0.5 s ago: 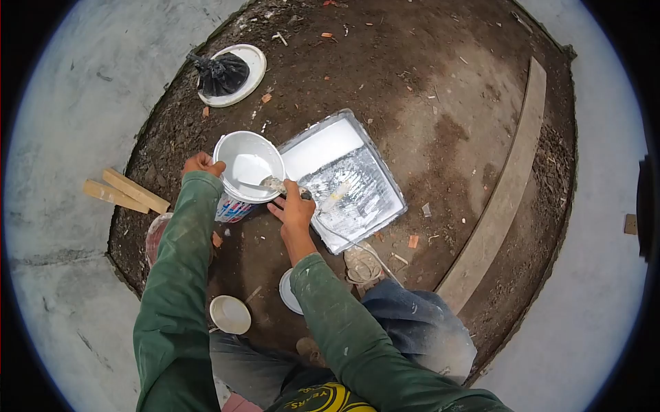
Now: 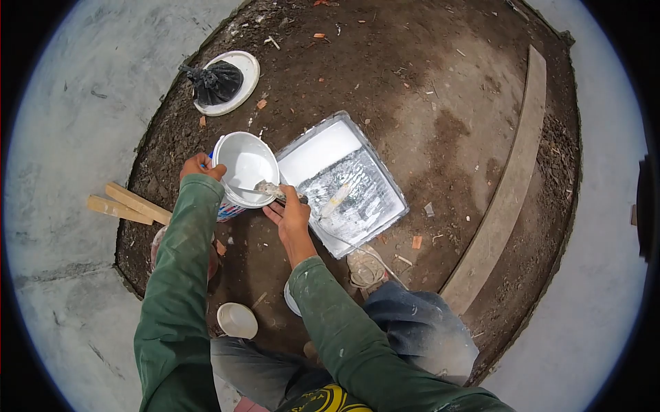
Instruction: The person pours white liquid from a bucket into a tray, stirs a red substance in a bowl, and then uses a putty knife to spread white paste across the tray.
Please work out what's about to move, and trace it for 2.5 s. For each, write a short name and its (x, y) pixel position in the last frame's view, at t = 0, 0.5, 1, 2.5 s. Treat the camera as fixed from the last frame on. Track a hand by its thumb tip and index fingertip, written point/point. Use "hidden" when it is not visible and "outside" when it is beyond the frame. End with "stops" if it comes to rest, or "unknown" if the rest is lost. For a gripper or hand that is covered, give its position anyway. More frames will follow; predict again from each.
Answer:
left hand: (219, 168)/(207, 172) (227, 164)/(215, 167) (231, 162)/(218, 163) (227, 167)/(215, 169)

